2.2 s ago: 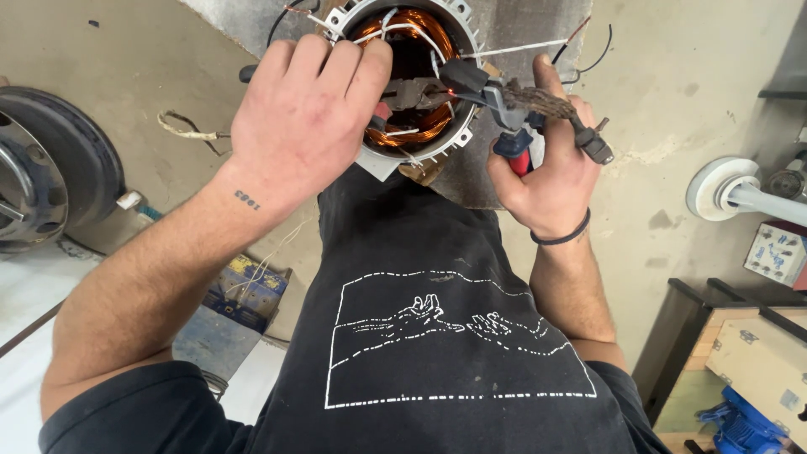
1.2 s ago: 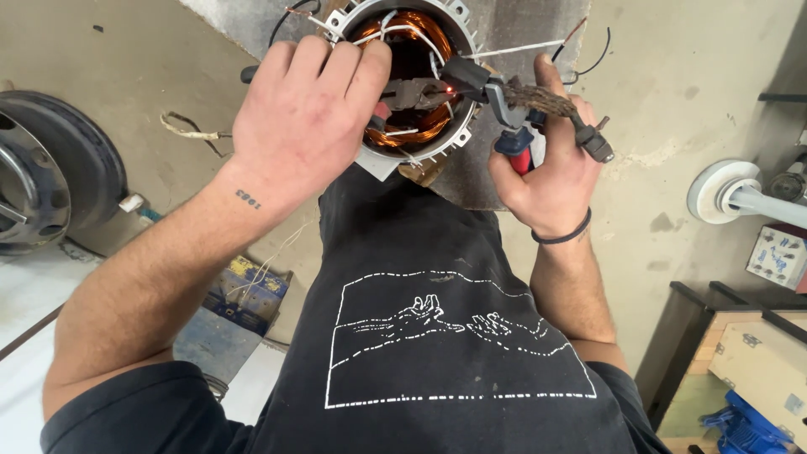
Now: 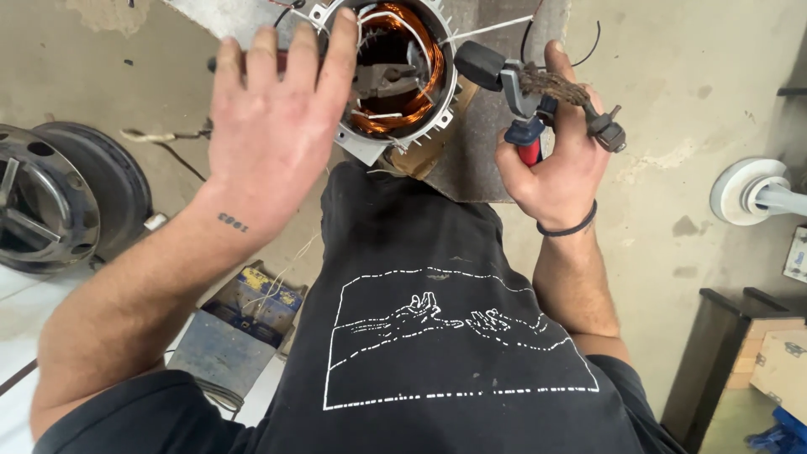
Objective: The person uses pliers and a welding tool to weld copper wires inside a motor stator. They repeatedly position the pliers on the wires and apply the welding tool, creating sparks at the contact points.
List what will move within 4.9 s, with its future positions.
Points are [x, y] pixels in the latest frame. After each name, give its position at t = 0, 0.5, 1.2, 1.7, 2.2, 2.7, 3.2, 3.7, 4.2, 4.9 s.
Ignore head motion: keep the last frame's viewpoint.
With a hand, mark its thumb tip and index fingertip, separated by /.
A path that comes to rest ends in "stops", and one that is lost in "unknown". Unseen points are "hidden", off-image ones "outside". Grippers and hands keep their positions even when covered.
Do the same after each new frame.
rusty pliers with red and black handles: [363, 81] [234, 172] [425, 245] [411, 230] [413, 204] [410, 203] [408, 195] [404, 197] [409, 198] [416, 196]
silver pliers with blue and red handles: [522, 120] [572, 137] [642, 165] [622, 204] [602, 236] [628, 193] [621, 176] [618, 172] [614, 171] [624, 167]
carbon welding electrode with braided cable: [523, 79] [585, 104] [667, 141] [644, 182] [624, 216] [643, 176] [635, 161] [631, 157] [627, 153] [645, 142]
left hand: [333, 91]/[337, 18] [231, 177]/[242, 107] [448, 275]/[458, 248] [417, 259]/[437, 244] [412, 227]/[439, 205] [416, 230]/[432, 207] [420, 220]/[431, 194] [410, 220]/[423, 200] [415, 223]/[424, 206] [422, 232]/[431, 201]
right hand: [518, 136]/[553, 64] [546, 150]/[596, 87] [598, 167]/[663, 106] [581, 201]/[649, 145] [560, 227]/[628, 169] [583, 192]/[641, 123] [579, 178]/[627, 110] [574, 176]/[620, 107] [569, 178]/[611, 108] [574, 180]/[620, 108]

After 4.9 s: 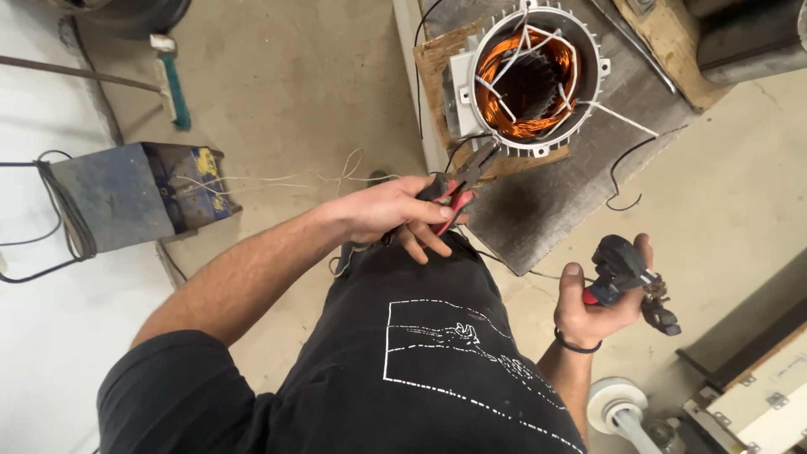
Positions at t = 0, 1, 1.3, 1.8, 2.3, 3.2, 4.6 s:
rusty pliers with red and black handles: [459, 185] [449, 183] [425, 180] [419, 184] [450, 188] [619, 214] [642, 141]
silver pliers with blue and red handles: [613, 285] [589, 271] [585, 266] [585, 271] [570, 328] [738, 302] [769, 247]
carbon welding electrode with braided cable: [641, 277] [603, 270] [588, 286] [582, 290] [561, 346] [751, 299] [786, 239]
left hand: [446, 213]/[461, 202] [441, 198]/[456, 197] [426, 184]/[433, 206] [411, 207]/[429, 211] [443, 221]/[451, 224] [589, 217]/[638, 171] [589, 174]/[651, 91]
right hand: [572, 268]/[641, 242] [556, 254]/[618, 226] [545, 254]/[600, 223] [545, 259]/[604, 232] [536, 303]/[602, 290] [700, 290]/[760, 260] [726, 245]/[781, 199]

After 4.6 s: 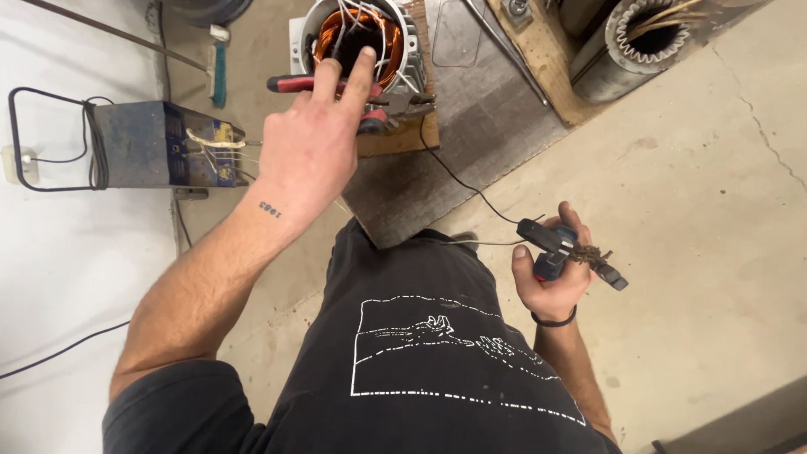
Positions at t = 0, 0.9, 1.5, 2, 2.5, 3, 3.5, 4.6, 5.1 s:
rusty pliers with red and black handles: [382, 103] [382, 103] [388, 98] [390, 101] [358, 123] [321, 133] [311, 129] [320, 109] [329, 106]
silver pliers with blue and red handles: [555, 255] [550, 263] [547, 266] [544, 267] [531, 258] [458, 216] [402, 215] [421, 208] [421, 205]
carbon welding electrode with braided cable: [570, 250] [564, 258] [561, 258] [560, 259] [542, 244] [457, 189] [382, 175] [405, 174] [390, 176]
black lead wire with white sleeve: [430, 151] [430, 151] [430, 151] [430, 151] [430, 151] [430, 151] [405, 166] [414, 162] [418, 158]
left hand: [339, 127]/[364, 50] [341, 119]/[360, 44] [345, 113]/[361, 43] [342, 115]/[360, 49] [329, 125]/[317, 110] [313, 160]/[294, 129] [304, 141]/[290, 101] [312, 129]/[292, 90] [316, 123]/[306, 81]
right hand: [522, 248]/[565, 206] [518, 255]/[562, 219] [516, 255]/[561, 218] [515, 255]/[560, 220] [506, 249]/[546, 208] [442, 219]/[468, 168] [387, 209]/[423, 173] [409, 239]/[405, 232] [432, 240]/[407, 227]

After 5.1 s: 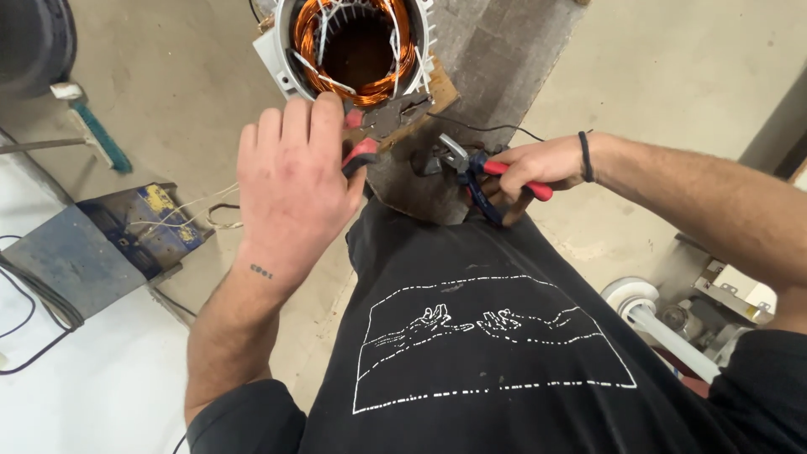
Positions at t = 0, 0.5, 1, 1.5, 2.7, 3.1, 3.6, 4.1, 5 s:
rusty pliers with red and black handles: [376, 127] [378, 132] [377, 136] [372, 132] [373, 143] stops
silver pliers with blue and red handles: [474, 168] [476, 181] [532, 193] [577, 147] [468, 93] stops
carbon welding electrode with braided cable: [448, 160] [435, 172] [468, 133] stops
black lead wire with white sleeve: [467, 125] [479, 133] [491, 137] [483, 139] [482, 137] [483, 138] [480, 139] [479, 137] [471, 137]
left hand: [365, 154]/[340, 113] [366, 159]/[340, 102] [371, 158]/[337, 109] [356, 167]/[332, 91] [363, 167]/[339, 96] [362, 167]/[338, 97] [357, 166]/[335, 96] [353, 165]/[333, 95] [359, 160]/[337, 98]
right hand: [513, 198]/[467, 196] [497, 210]/[494, 206] [548, 230]/[504, 213] [567, 211]/[542, 175] [502, 53]/[460, 26] [502, 57]/[466, 32] [489, 49]/[475, 34] [483, 53]/[475, 35] [472, 55]/[469, 37]

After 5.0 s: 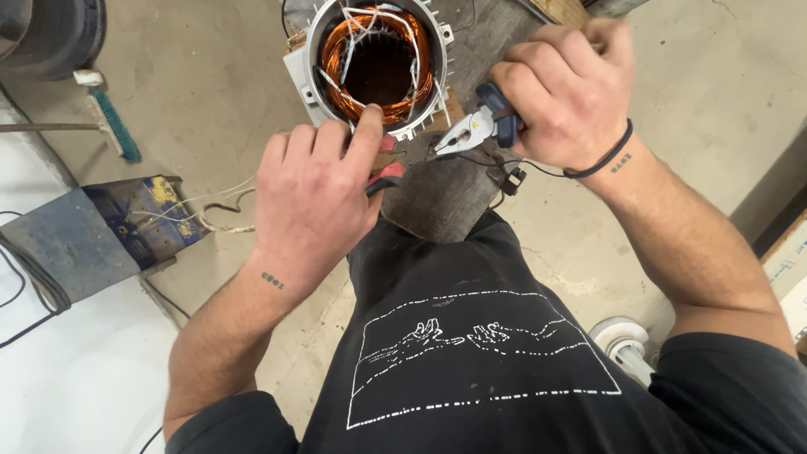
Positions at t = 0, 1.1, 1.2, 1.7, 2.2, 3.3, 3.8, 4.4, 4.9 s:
silver pliers with blue and red handles: [492, 120] [486, 116] [486, 110] [489, 116] [491, 113] [495, 96] [725, 61] [681, 139] [508, 111]
black lead wire with white sleeve: [485, 163] [489, 159] [491, 158] [492, 160] [490, 159] [494, 156] [500, 158] [504, 159] [487, 157]
left hand: [386, 172]/[375, 113] [386, 162]/[374, 101] [384, 161]/[374, 100] [390, 165]/[377, 104] [389, 160]/[375, 99] [378, 164]/[371, 97] [382, 162]/[376, 101] [385, 169]/[384, 104] [386, 170]/[376, 111]
right hand: [503, 87]/[503, 72] [503, 97]/[502, 73] [501, 92]/[498, 69] [501, 108]/[502, 78] [502, 107]/[506, 85] [510, 70]/[506, 45] [681, 39]/[681, 27] [681, 125]/[680, 108] [562, 110]/[539, 81]

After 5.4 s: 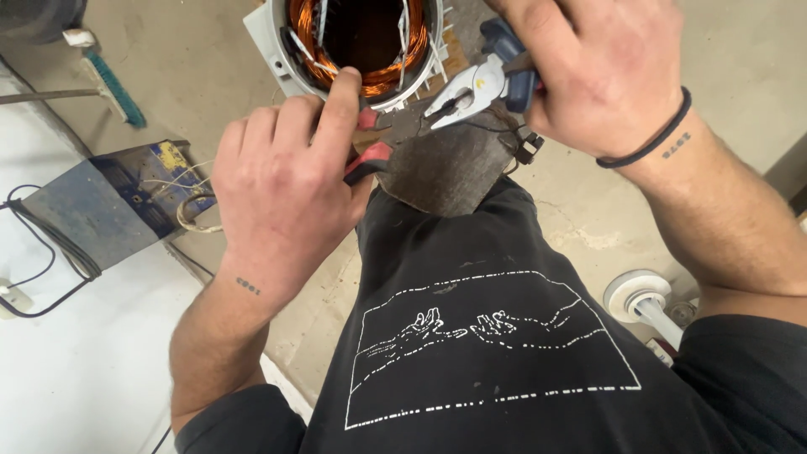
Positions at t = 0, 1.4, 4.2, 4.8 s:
rusty pliers with red and black handles: [388, 131] [389, 128] [374, 156] [381, 166]
silver pliers with blue and red handles: [499, 76] [497, 64] [437, 87] [458, 80]
black lead wire with white sleeve: [485, 127] [488, 129] [422, 171] [451, 168]
left hand: [374, 148]/[351, 77] [368, 144]/[347, 82] [332, 160]/[322, 118] [328, 165]/[321, 120]
right hand: [538, 58]/[520, 12] [523, 55]/[517, 17] [465, 70]/[440, 59] [499, 119]/[509, 94]

